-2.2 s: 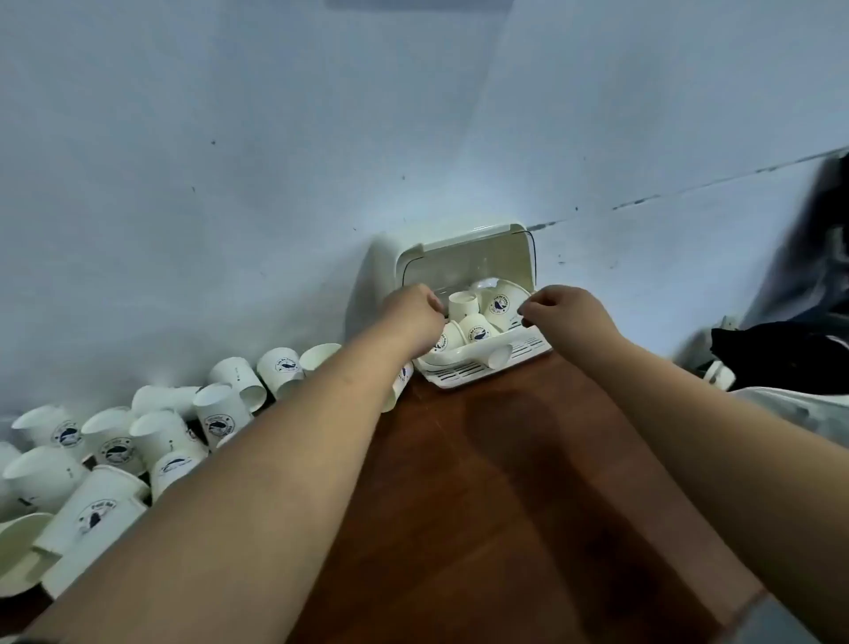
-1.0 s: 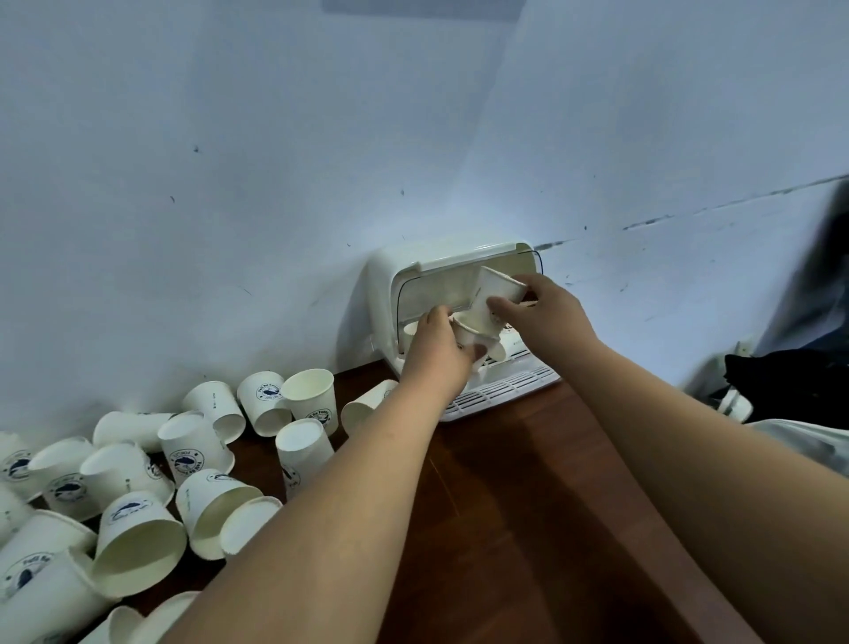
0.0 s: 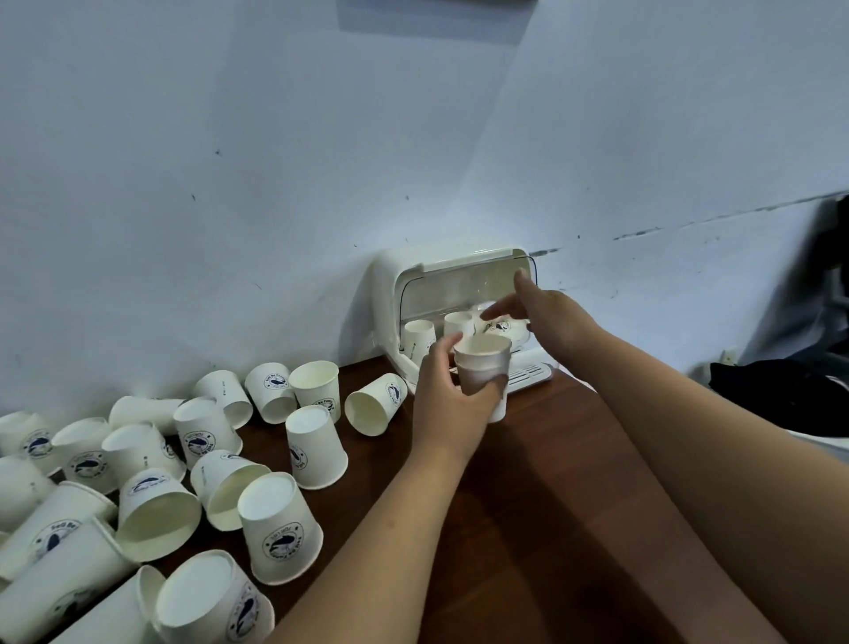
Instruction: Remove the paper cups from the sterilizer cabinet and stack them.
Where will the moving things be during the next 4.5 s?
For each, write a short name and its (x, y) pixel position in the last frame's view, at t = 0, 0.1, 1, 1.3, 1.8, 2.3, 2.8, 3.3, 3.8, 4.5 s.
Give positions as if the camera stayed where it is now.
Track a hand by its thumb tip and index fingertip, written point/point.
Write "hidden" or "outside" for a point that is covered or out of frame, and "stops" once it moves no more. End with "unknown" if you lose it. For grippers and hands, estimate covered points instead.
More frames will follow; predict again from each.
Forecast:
white paper cup with blue logo: (483, 380) (485, 402) (477, 404) (467, 408) (444, 429) (418, 419) stops
white paper cup with blue logo: (483, 348) (484, 373) (476, 387) (467, 387) hidden hidden hidden hidden hidden hidden
white paper cup with blue logo: (508, 332) (508, 332) (479, 322) (472, 331) (439, 405) (406, 396) (407, 395) (408, 396) hidden hidden
white paper cup with blue logo: (419, 341) (419, 341) (419, 341) (419, 341) (419, 341) (419, 341) (437, 339) (431, 337) (416, 388) (413, 390)
left hand: (508, 372)/(466, 330) (505, 399)/(469, 358) (496, 412)/(460, 372) (492, 412)/(446, 373) (466, 428)/(436, 375) (439, 423)/(395, 384) (441, 421)/(397, 384) (444, 420)/(402, 381) (454, 424)/(409, 375) (442, 420)/(401, 378)
right hand: (518, 273)/(483, 319) (510, 305)/(495, 329) (504, 311)/(507, 317) (507, 315)/(508, 329) (484, 387)/(450, 386) (443, 336)/(424, 323) (430, 357)/(439, 333) (434, 314)/(452, 322) (431, 364)/(443, 391) (462, 333)/(454, 320)

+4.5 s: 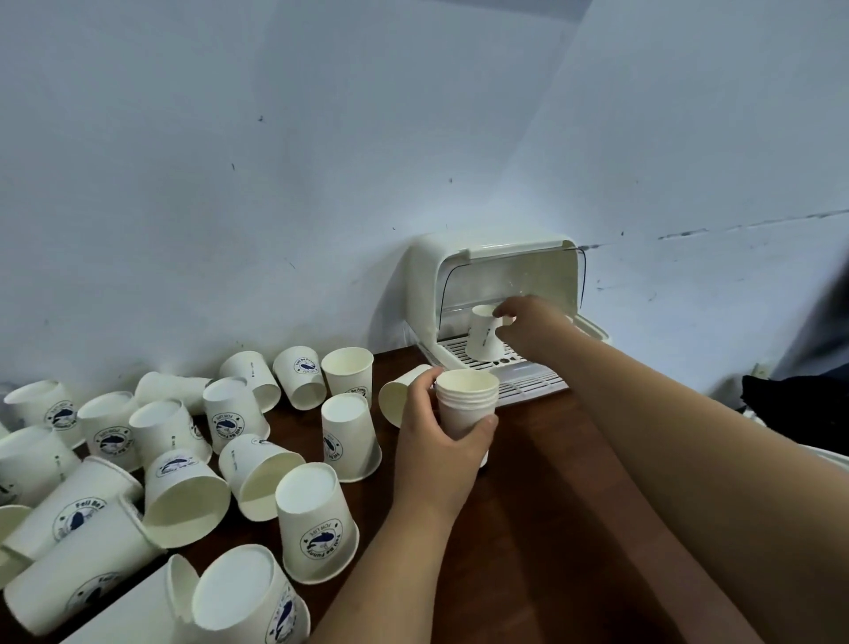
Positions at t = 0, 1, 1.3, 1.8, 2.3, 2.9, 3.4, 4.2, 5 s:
white paper cup with blue logo: (467, 418) (478, 421) (474, 426) (471, 418) (466, 408) (468, 407) (472, 412) (516, 312) (452, 321)
white paper cup with blue logo: (486, 332) (468, 334) (474, 371) (472, 381) (465, 379) (471, 380) hidden hidden hidden
white paper cup with blue logo: (520, 318) (520, 318) (520, 318) (520, 318) (505, 317) (495, 300) (469, 384) (519, 276) hidden
left hand: (488, 418)/(446, 371) (510, 425)/(464, 361) (508, 427)/(448, 353) (498, 422)/(453, 358) (488, 419)/(446, 359) (494, 419)/(446, 366) (499, 430)/(463, 377) (479, 420)/(457, 372) (481, 431)/(467, 368)
right hand: (504, 327)/(494, 314) (488, 332)/(495, 333) (483, 364)/(494, 339) (494, 348)/(489, 353) (497, 341)/(509, 325) (536, 281)/(527, 308) (475, 380)/(486, 387) (512, 289)/(520, 288) (435, 316)/(458, 311)

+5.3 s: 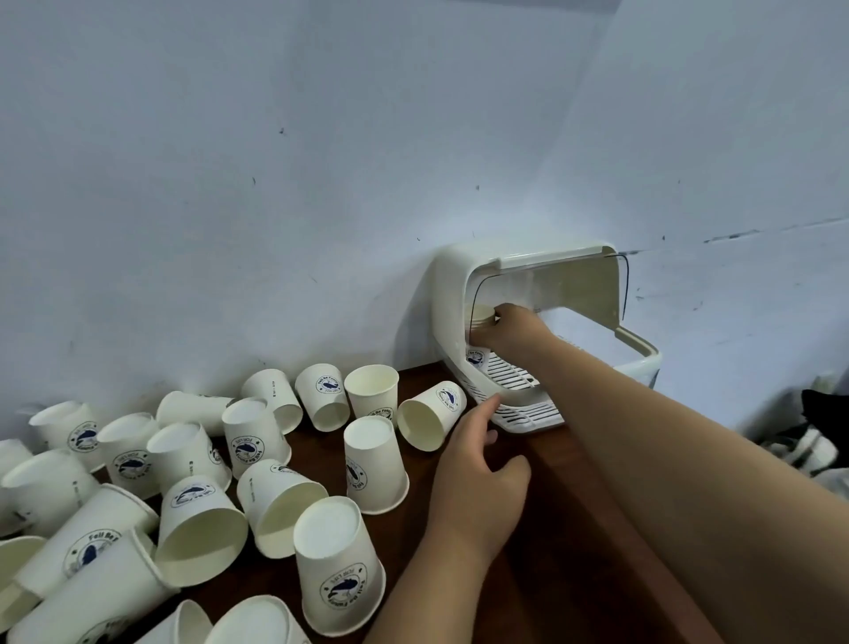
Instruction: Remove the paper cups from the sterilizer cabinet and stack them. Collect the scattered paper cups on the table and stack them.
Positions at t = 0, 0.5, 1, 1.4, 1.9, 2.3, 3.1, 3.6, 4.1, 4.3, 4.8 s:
white paper cup with blue logo: (257, 624) (257, 624) (257, 624) (258, 596) (222, 433) (247, 462) (296, 538) (311, 537) (304, 548) hidden hidden
white paper cup with blue logo: hidden outside outside outside (219, 613) outside outside outside outside outside outside
white paper cup with blue logo: (338, 566) (338, 566) (338, 566) (338, 566) (338, 566) (338, 566) (335, 544) (160, 631) (156, 631) outside outside
left hand: (517, 461)/(502, 392) (491, 475)/(484, 424) outside outside outside/(53, 599) outside/(77, 565) outside/(148, 631) outside/(137, 621) outside/(114, 617) outside/(133, 643) outside/(124, 605)
right hand: (468, 335)/(491, 333) (526, 349)/(517, 356) outside/(189, 596) outside/(269, 579) outside outside (285, 607)/(377, 503) (188, 544)/(227, 592) (194, 578)/(225, 546) (205, 562)/(222, 550) outside

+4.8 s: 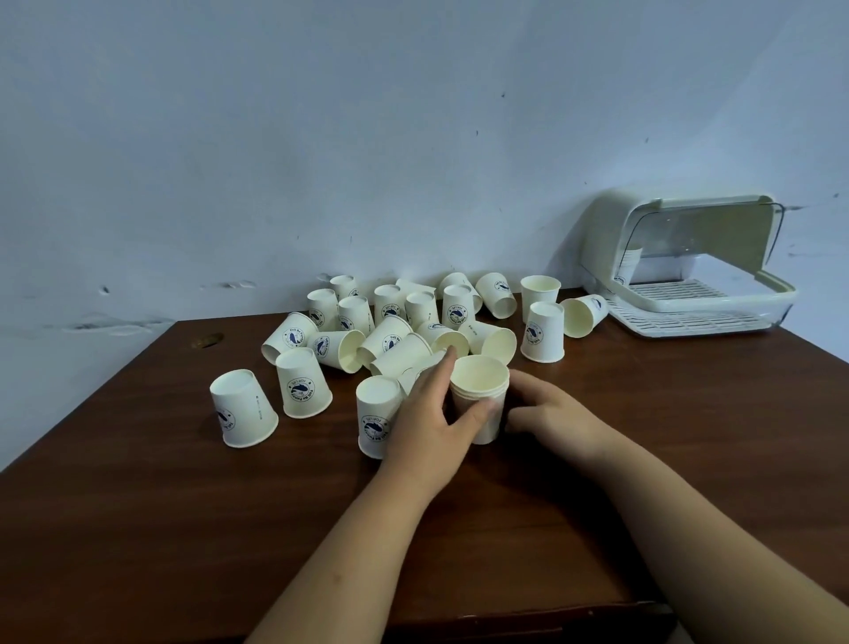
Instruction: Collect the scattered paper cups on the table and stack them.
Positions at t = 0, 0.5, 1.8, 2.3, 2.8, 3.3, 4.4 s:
white paper cup with blue logo: (479, 405) (474, 405) (479, 404) (497, 381) (505, 382) (498, 385) (669, 275)
white paper cup with blue logo: (378, 416) (307, 402) (449, 375) (493, 352) (507, 351) hidden hidden
white paper cup with blue logo: (419, 373) (419, 373) hidden (442, 379) (425, 333) (495, 347) (688, 235)
left hand: (493, 396)/(452, 345) (356, 390)/(327, 364) (416, 390)/(442, 317) (424, 393)/(433, 358) (432, 334)/(401, 300) (468, 330)/(470, 322) (624, 331)/(628, 322)
right hand: (512, 430)/(474, 388) (475, 426)/(475, 381) (476, 426)/(475, 377) (490, 396)/(502, 354) (499, 396)/(515, 353) (494, 406)/(507, 359) (661, 273)/(683, 267)

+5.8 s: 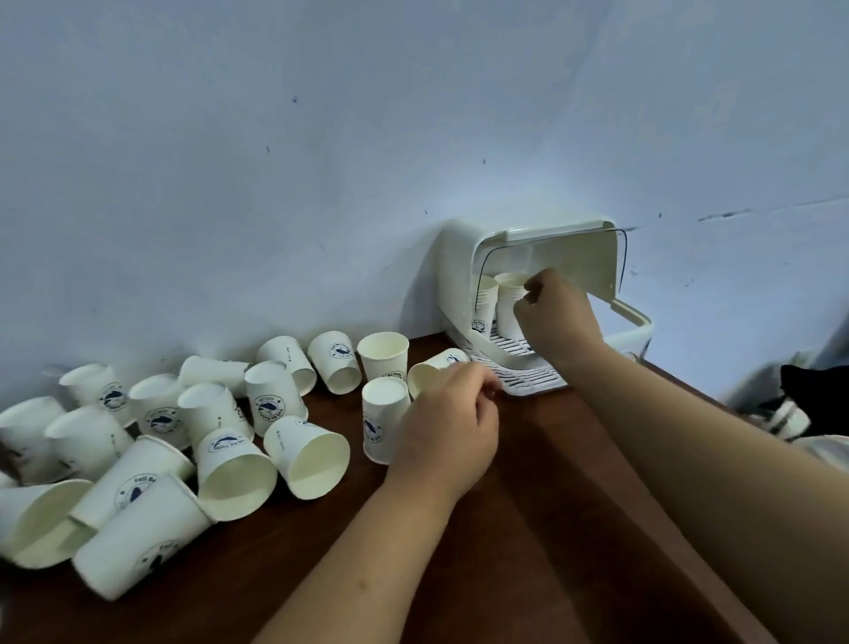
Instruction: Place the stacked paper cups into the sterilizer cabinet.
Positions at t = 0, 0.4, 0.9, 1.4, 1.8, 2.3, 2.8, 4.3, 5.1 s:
white paper cup with blue logo: (386, 418) (396, 423) (365, 434) (319, 482) (271, 482) (274, 511) (267, 523) (272, 505) (127, 528)
white paper cup with blue logo: (436, 373) (434, 381) (440, 377) (345, 421) (284, 424) (278, 462) hidden hidden hidden
white paper cup with blue logo: (143, 536) (143, 536) (143, 536) (143, 536) (143, 536) (159, 527) (200, 454) hidden hidden
white paper cup with blue logo: (235, 474) (235, 474) (235, 474) (235, 474) (235, 474) (235, 474) hidden (213, 460) (114, 465)
left hand: (478, 393)/(497, 384) (386, 416)/(391, 356) (359, 451)/(317, 428) (307, 544)/(282, 502) (170, 537)/(152, 493) (177, 549)/(128, 485) (205, 469)/(163, 406) (139, 469)/(188, 457) (135, 469)/(93, 448)
right hand: (530, 303)/(530, 290) (451, 400)/(428, 380) (485, 368)/(470, 384) (348, 415)/(335, 429) (230, 487)/(264, 437) (227, 529)/(265, 444) (225, 545)/(256, 465) (251, 541)/(263, 456) (311, 525)/(260, 496)

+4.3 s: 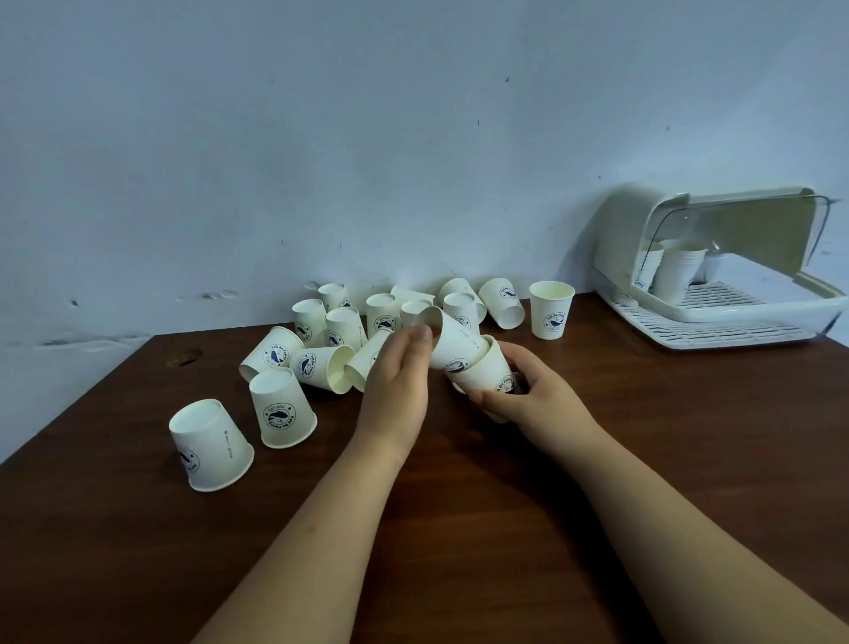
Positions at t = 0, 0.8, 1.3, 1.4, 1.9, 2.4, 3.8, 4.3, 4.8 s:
white paper cup with blue logo: (487, 378) (406, 370) (408, 367) (422, 371) (435, 367) (463, 376) (723, 270) (729, 262) (730, 254)
white paper cup with blue logo: (451, 341) (391, 334) (426, 359) hidden hidden hidden hidden hidden hidden
white paper cup with blue logo: (489, 348) (489, 348) (480, 322) (464, 336) (453, 348) (456, 335) hidden hidden hidden
left hand: (423, 331)/(442, 334) (416, 333)/(384, 320) (447, 383)/(405, 328) (459, 396)/(421, 332) (468, 387)/(429, 318) (472, 353)/(448, 326) (619, 340)/(615, 345) stops
right hand: (475, 397)/(481, 345) (504, 403)/(468, 378) (513, 351)/(497, 338) (503, 361)/(484, 349) (504, 384)/(473, 331) (463, 408)/(468, 366) (701, 274)/(739, 262) (670, 285)/(701, 283) (693, 270)/(704, 282)

